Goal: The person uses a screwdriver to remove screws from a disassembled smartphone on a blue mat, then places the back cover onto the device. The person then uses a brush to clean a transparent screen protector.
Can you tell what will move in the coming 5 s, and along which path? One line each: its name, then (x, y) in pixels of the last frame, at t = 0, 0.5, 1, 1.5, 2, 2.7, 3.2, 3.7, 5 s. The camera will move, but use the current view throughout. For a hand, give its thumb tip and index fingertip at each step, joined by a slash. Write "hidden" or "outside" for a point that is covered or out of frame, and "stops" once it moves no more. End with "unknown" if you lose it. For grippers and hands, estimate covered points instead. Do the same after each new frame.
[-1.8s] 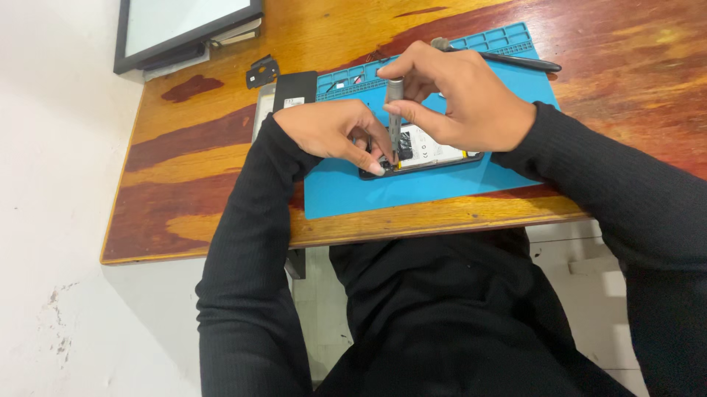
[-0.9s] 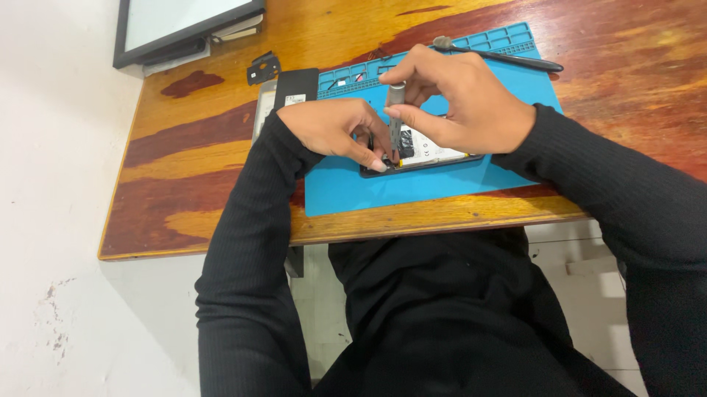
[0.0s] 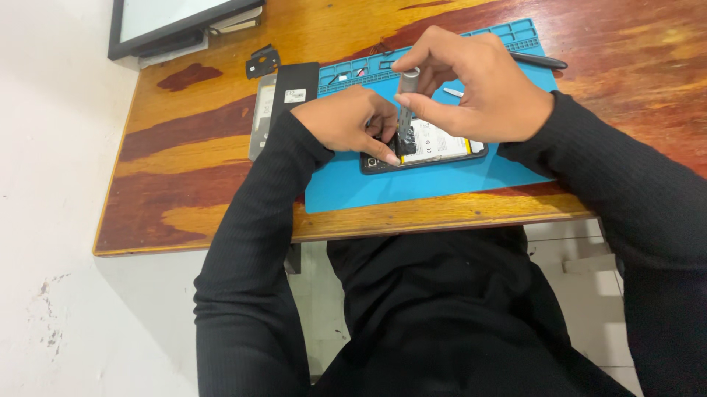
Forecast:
right hand: (408, 102)/(405, 68) (407, 115)/(405, 84) (409, 119)/(407, 89) (408, 118)/(406, 87) (411, 116)/(409, 87) (410, 119)/(408, 88) (410, 119)/(408, 90) (409, 119)/(409, 89) (409, 84)/(408, 70)

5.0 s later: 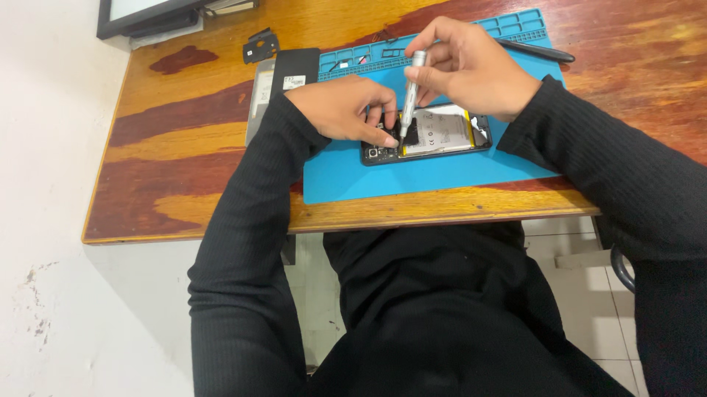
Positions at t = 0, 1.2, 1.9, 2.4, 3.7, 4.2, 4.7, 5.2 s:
silver precision screwdriver: (411, 96) (411, 94) (407, 97) (405, 99) (410, 90) (408, 85) stops
left hand: (391, 148)/(382, 131) (393, 147)/(382, 131) (394, 148)/(382, 130) (395, 147)/(383, 129) (389, 203)/(378, 180) (381, 184)/(365, 171) (376, 164)/(365, 167) (377, 162)/(367, 164)
right hand: (411, 73)/(411, 58) (411, 75)/(414, 56) (404, 85)/(401, 60) (402, 101)/(395, 59) (403, 92)/(401, 53) (404, 88)/(400, 47) (399, 86)/(397, 45) (402, 83)/(400, 41)

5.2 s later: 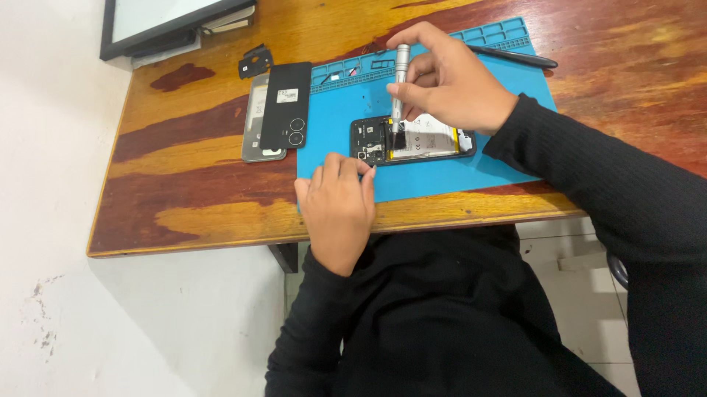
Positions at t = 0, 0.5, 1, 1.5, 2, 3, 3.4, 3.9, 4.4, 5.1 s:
silver precision screwdriver: (399, 89) (401, 74) (404, 80) (428, 23) (422, 32) (423, 32) (424, 32) (422, 31) (397, 84) (389, 107)
left hand: (372, 170)/(363, 171) (348, 91)/(338, 92) (329, 36)/(335, 54) (343, 40)/(349, 57) (361, 47)/(365, 67) (365, 50)/(369, 69) (369, 52)/(371, 74) (379, 79)/(380, 95) (377, 142)/(390, 141) (375, 172)/(387, 154)
right hand: (394, 92)/(391, 51) (395, 76)/(397, 35) (400, 83)/(397, 40) (424, 25)/outside (417, 37)/(456, 13) (419, 39)/(455, 14) (420, 39)/(454, 11) (420, 38)/outside (396, 92)/(404, 40) (390, 121)/(390, 75)

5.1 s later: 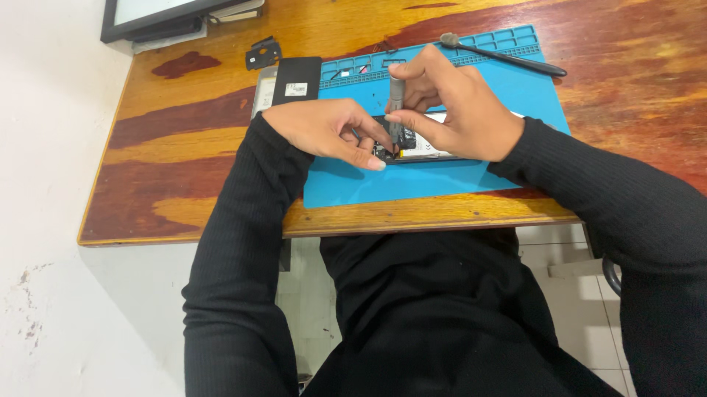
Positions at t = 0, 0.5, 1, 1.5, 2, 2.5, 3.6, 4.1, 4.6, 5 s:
silver precision screwdriver: (395, 107) (392, 119) (397, 112) (397, 111) (395, 115) (470, 100) (468, 8) (444, 30) stops
left hand: (379, 171)/(389, 155) (374, 122)/(383, 118) (359, 89)/(364, 77) (378, 94)/(377, 85) (369, 84)/(361, 84) (360, 75)/(351, 92) (407, 32)/(407, 57) (401, 48)/(401, 70) (404, 49)/(405, 73) (407, 48)/(408, 75)
right hand: (396, 121)/(399, 75) (397, 118)/(391, 92) (408, 115)/(405, 92) (413, 101)/(402, 79) (395, 124)/(395, 81) (461, 91)/(445, 69) outside/(498, 3) (452, 30)/(457, 24) (452, 27)/(459, 22) (460, 29)/(466, 18)

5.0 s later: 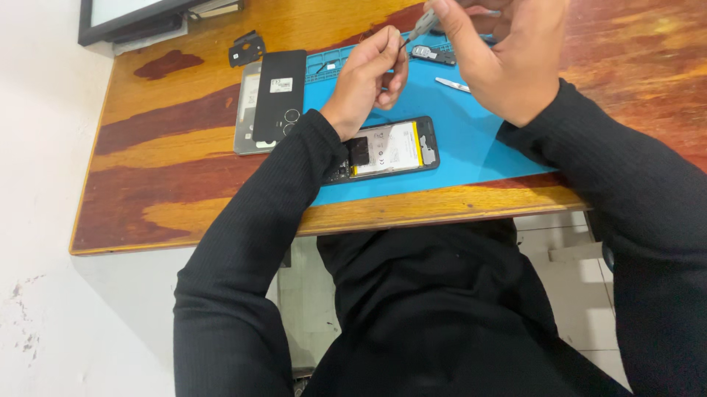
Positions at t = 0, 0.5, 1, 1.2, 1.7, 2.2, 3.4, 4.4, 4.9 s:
silver precision screwdriver: (432, 17) (434, 16) (440, 14) (447, 15) (427, 65) (424, 68) (419, 76) stops
left hand: (395, 35)/(398, 64) (394, 32)/(397, 60) (406, 39)/(408, 62) (415, 64)/(423, 69) (409, 118)/(422, 117) (413, 117)/(425, 115) (395, 81)/(392, 74) (393, 82)/(390, 76) (386, 57)/(373, 58)
right hand: (448, 13)/(454, 1) (458, 14)/outside (465, 5)/outside (466, 4)/(464, 5) (423, 63)/(431, 15) (420, 69)/(425, 25) (425, 82)/(422, 43) (421, 85)/(427, 47) (415, 82)/(422, 38)

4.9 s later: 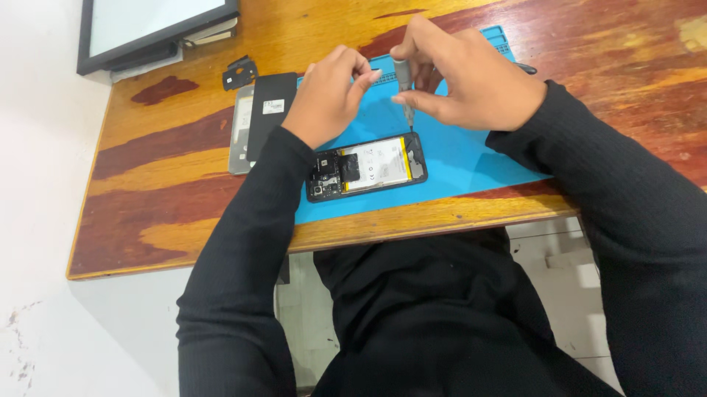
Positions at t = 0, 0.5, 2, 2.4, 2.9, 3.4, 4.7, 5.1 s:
silver precision screwdriver: (404, 89) (421, 29) (411, 79) (405, 109) (408, 115) (411, 120) (413, 120) (409, 126)
left hand: (375, 76)/(362, 77) (376, 61)/(378, 77) (400, 146)/(408, 148) (402, 163)/(405, 160) (401, 159)/(407, 158) (403, 159)/(408, 159) (355, 96)/(357, 91) (356, 101)/(356, 94)
right hand: (402, 99)/(406, 58) (426, 38)/(434, 29) (412, 88)/(414, 40) (404, 111)/(408, 66) (412, 122)/(412, 76) (409, 126)/(423, 91) (407, 139)/(420, 100) (415, 136)/(419, 102)

